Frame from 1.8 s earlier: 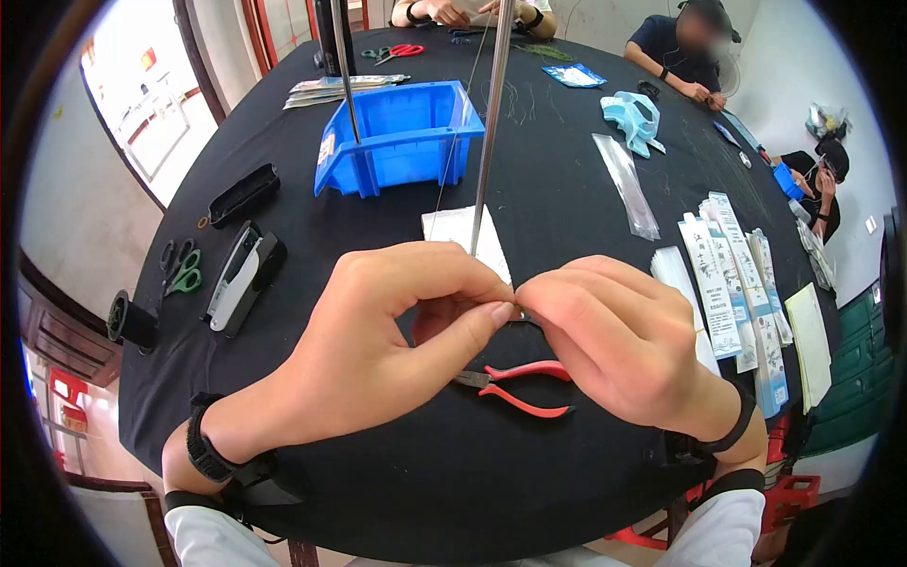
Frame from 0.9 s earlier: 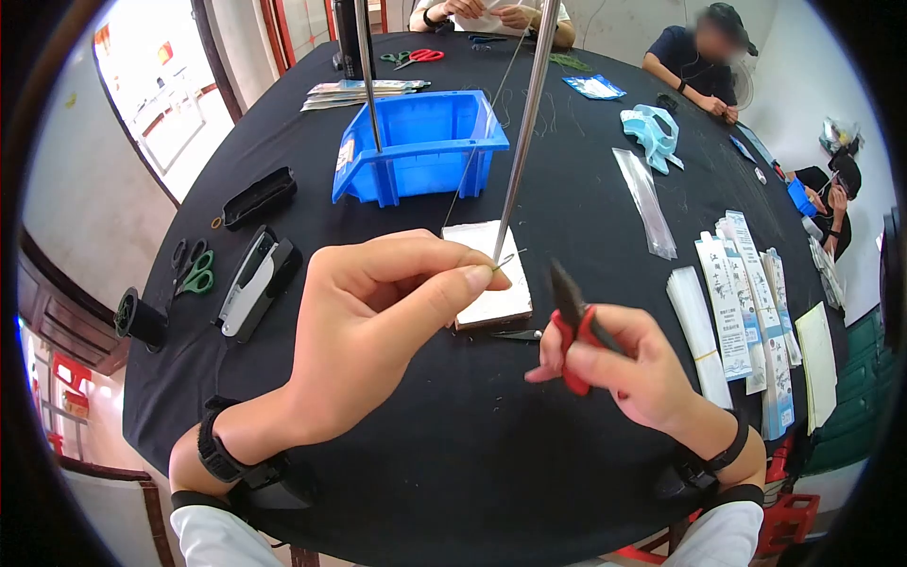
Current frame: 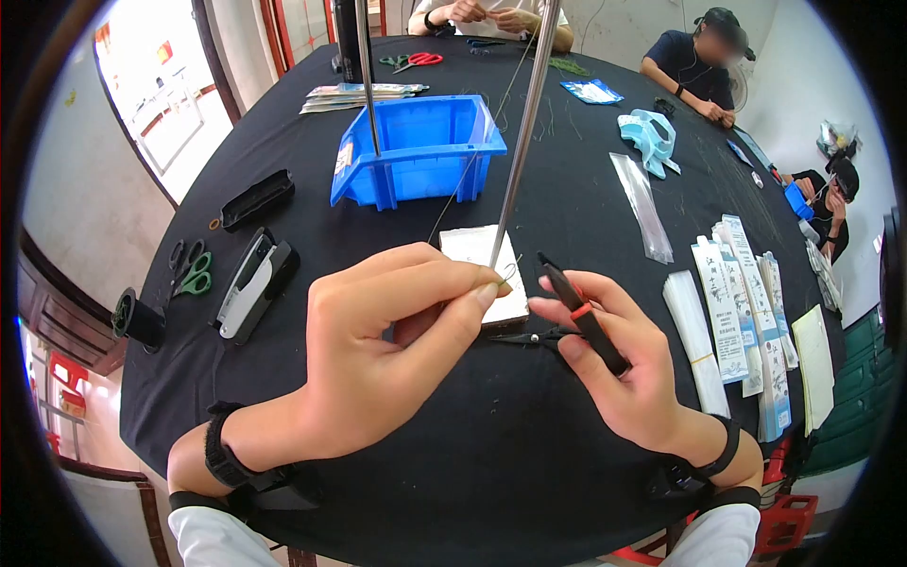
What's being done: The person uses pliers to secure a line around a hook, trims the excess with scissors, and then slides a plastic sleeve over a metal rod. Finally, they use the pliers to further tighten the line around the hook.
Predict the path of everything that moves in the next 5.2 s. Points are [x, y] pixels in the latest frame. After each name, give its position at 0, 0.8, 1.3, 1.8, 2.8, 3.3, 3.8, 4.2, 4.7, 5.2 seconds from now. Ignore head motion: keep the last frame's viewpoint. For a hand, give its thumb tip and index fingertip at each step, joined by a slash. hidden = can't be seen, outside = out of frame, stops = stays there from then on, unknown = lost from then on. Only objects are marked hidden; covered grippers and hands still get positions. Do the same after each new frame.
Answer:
red-handled needle-nose pliers: [581, 312] [574, 320] [581, 329] [580, 328] [588, 323] [578, 324] [560, 354] [562, 353] [558, 355] [567, 350]
green fishing line with hook: [507, 276] [519, 289] [520, 290] [520, 291] [519, 288] [498, 272] [508, 287] [510, 296] [511, 293] [508, 301]
left hand: [471, 299]/[485, 286] [474, 310]/[500, 289] [478, 312]/[499, 290] [484, 314]/[499, 297] [478, 305]/[483, 291] [459, 290]/[467, 279] [472, 305]/[479, 295] [480, 313]/[487, 306] [482, 321]/[483, 319] [481, 322]/[483, 318]
right hand: [556, 345]/[546, 312] [548, 355]/[544, 324] [551, 361]/[568, 335] [556, 361]/[565, 344] [560, 350]/[581, 323] [564, 356]/[548, 350] [551, 384]/[522, 385] [548, 386]/[524, 392] [536, 391]/[532, 386] [553, 383]/[546, 392]

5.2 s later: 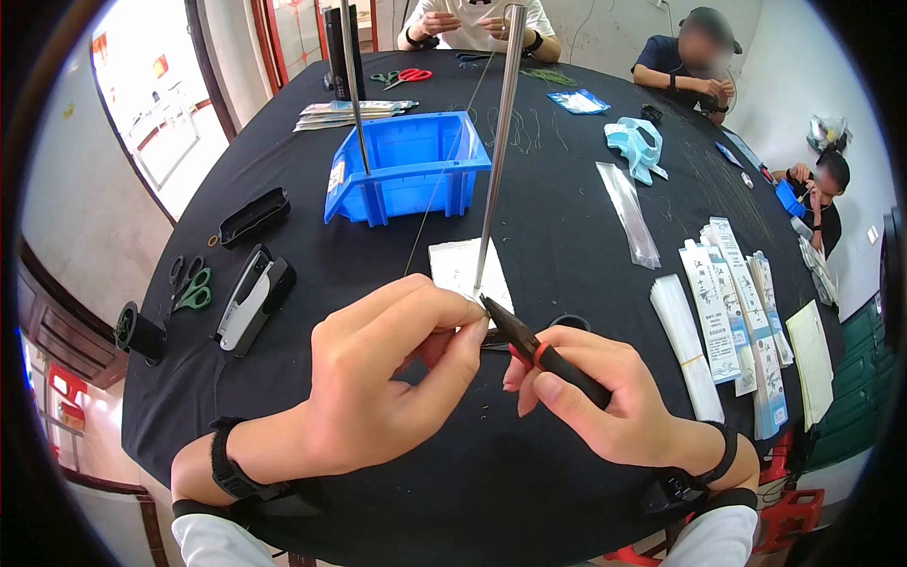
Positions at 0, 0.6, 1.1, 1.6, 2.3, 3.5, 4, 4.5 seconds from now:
red-handled needle-nose pliers: [541, 353] [547, 353] [560, 349] [559, 359] [557, 371] [576, 356] [557, 366] [562, 368]
green fishing line with hook: [486, 309] [484, 303] [498, 291] [501, 304] [507, 325] [516, 300] [502, 313] [500, 311]
left hand: [462, 330]/[463, 325] [463, 331]/[466, 321] [471, 327]/[463, 297] [499, 324]/[508, 284] [483, 357]/[504, 311] [487, 348]/[486, 291] [474, 337]/[474, 323] [487, 342]/[487, 278]
right hand: [531, 385]/[528, 395] [532, 392]/[538, 371] [543, 385]/[549, 372] [544, 398]/[549, 384] [545, 411]/[545, 391] [559, 394]/[565, 384] [539, 407]/[546, 385] [547, 408]/[550, 394]

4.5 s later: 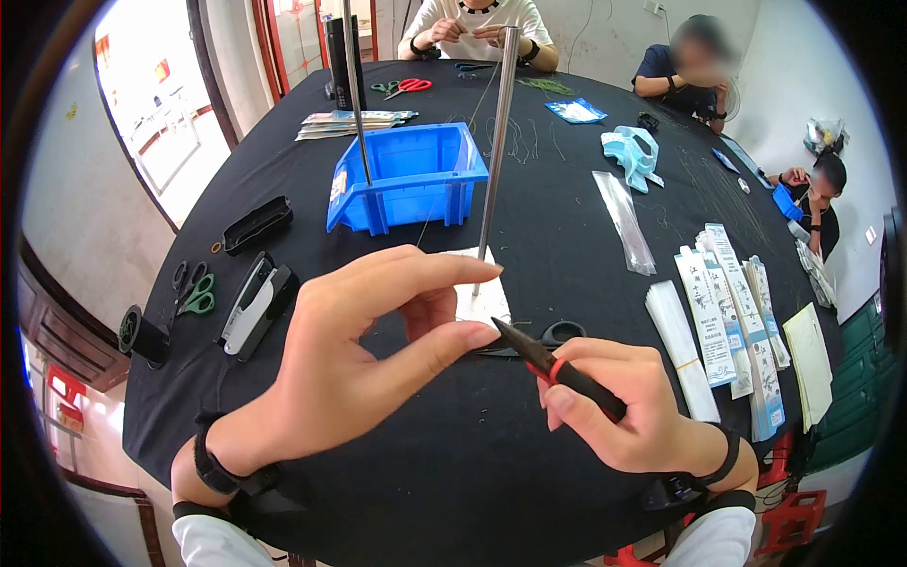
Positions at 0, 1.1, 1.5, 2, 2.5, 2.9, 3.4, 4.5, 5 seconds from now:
red-handled needle-nose pliers: [556, 370] [554, 388] [558, 394] [560, 385] [545, 361] [548, 359] [556, 344] stops
green fishing line with hook: [496, 316] [511, 339] [508, 351] [511, 337] [497, 326] [495, 326] [485, 307] [500, 317] [503, 319]
left hand: [484, 345]/[484, 285] [500, 387]/[490, 331] [491, 394]/[505, 339] [483, 384]/[491, 331] [471, 342]/[472, 326] [474, 341]/[473, 328] [459, 326]/[462, 316] [473, 338]/[476, 325] [472, 347]/[476, 332]
right hand: [541, 408]/[545, 395] [541, 428]/[539, 414] [548, 432]/[552, 414] [554, 423]/[546, 413] [545, 395]/[523, 401] [542, 393]/[531, 391] [537, 380]/[545, 350] [542, 376]/[550, 369] [545, 375]/[554, 370]

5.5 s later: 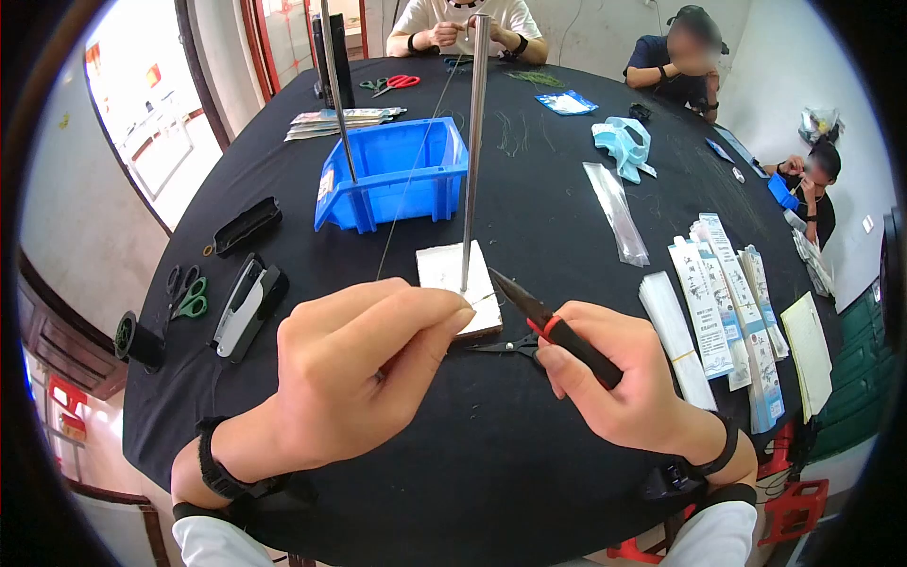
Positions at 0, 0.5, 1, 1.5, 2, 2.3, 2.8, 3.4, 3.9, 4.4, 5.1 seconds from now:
red-handled needle-nose pliers: [553, 327] [545, 344] [547, 347] [548, 346] [555, 341] [552, 343] [514, 366] [476, 397] stops
black scissors: [519, 347] [519, 347] [519, 347] [519, 347] [519, 347] [519, 347] [519, 347] [519, 347] hidden hidden [542, 344]
green fishing line with hook: [479, 302] [484, 309] [480, 311] [485, 313] [490, 311] [485, 306] [477, 302] [511, 353] [503, 363] [502, 356] [485, 359]
left hand: [448, 319]/[455, 306] [456, 326]/[460, 309] [458, 326]/[459, 306] [444, 331]/[455, 324] [453, 334]/[459, 328] [455, 314]/[460, 293] [447, 308]/[451, 296] [474, 363]/[488, 347] [475, 382]/[480, 367] [477, 388]/[487, 375] [454, 365]/[456, 354]
right hand: [537, 364]/[546, 360] [529, 377]/[539, 356] [530, 379]/[544, 354] [531, 385]/[543, 368] [545, 366]/[557, 391] [541, 373]/[552, 404] [518, 390]/[531, 391] [530, 370]/[532, 354] [532, 372]/[532, 360] [524, 370]/[521, 359] [569, 369]/[568, 341]

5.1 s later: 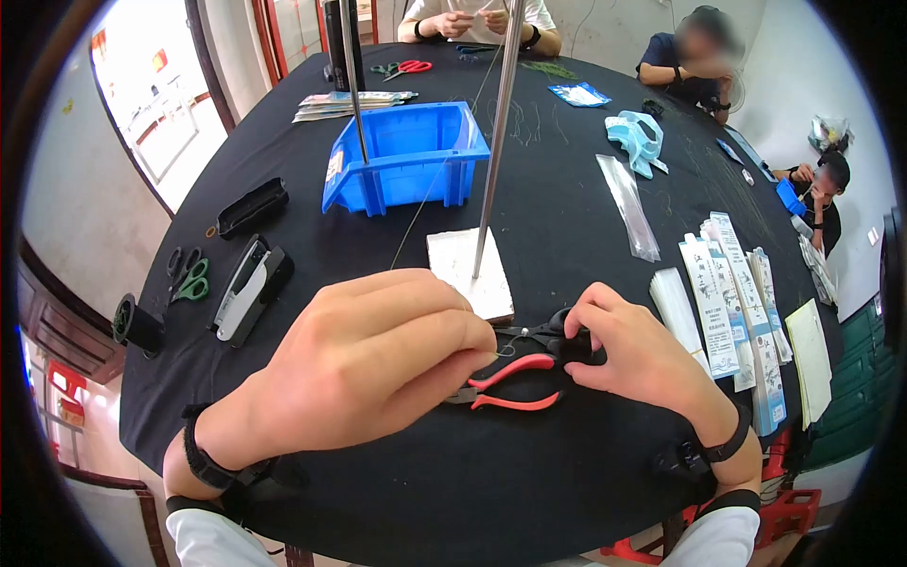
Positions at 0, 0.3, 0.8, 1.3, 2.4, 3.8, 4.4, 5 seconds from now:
black scissors: [553, 336] [555, 336] [569, 337] [556, 372] [540, 379] [539, 377] [539, 379] [562, 319]
green fishing line with hook: [505, 349] [497, 338] [476, 312] [479, 323] [478, 312] [482, 307] [484, 308] [489, 312]
left hand: [471, 354]/[475, 343] [460, 344]/[466, 335] [443, 317]/[447, 311] [449, 329]/[449, 324] [456, 324]/[449, 319] [463, 318]/[452, 314] [459, 318]/[453, 311] [469, 327]/[458, 320]
right hand: [581, 362]/[581, 333] [586, 351]/[589, 328] [578, 393]/[564, 359] [576, 420]/[565, 384] [548, 432]/[540, 411] [546, 429]/[541, 416] [538, 432]/[539, 421] [578, 345]/[591, 326]

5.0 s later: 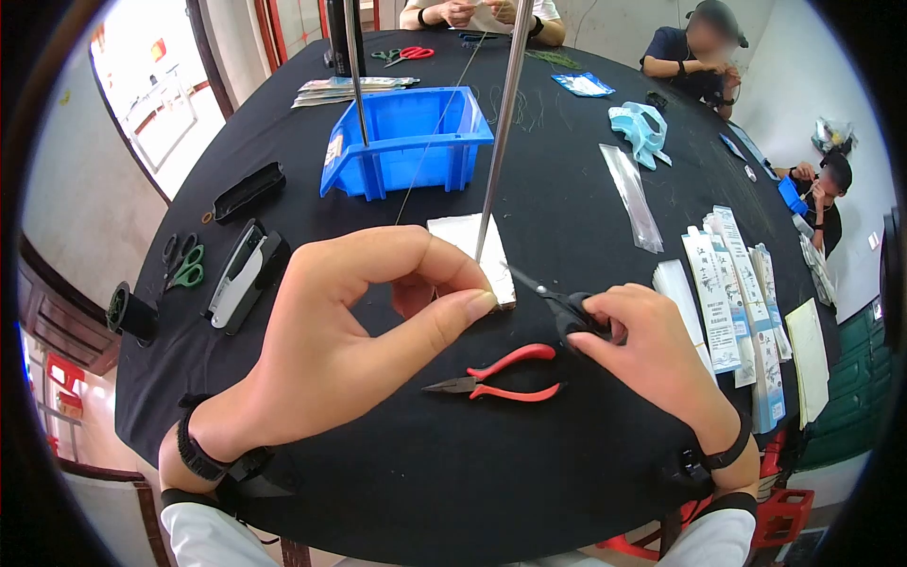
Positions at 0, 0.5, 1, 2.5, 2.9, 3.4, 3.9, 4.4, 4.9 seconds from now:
black scissors: [565, 308] [569, 330] stops
green fishing line with hook: [495, 298] [527, 292] [584, 193] [523, 252] [526, 128] [516, 114] [492, 143] [493, 164] [480, 150]
left hand: [473, 312]/[461, 305] [491, 304]/[504, 284] [518, 321]/[543, 297] [530, 337]/[565, 274] outside outside [477, 77]/[443, 78] [478, 130]/[447, 132] [440, 70]/[444, 74]
right hand: [581, 335]/[595, 316] [558, 282]/[516, 286] [661, 68]/[637, 90] [531, 208]/[524, 234] [523, 204]/[507, 245] [523, 196]/[510, 238] [515, 194]/[500, 233] [512, 196]/[496, 235] [509, 204]/[496, 235]

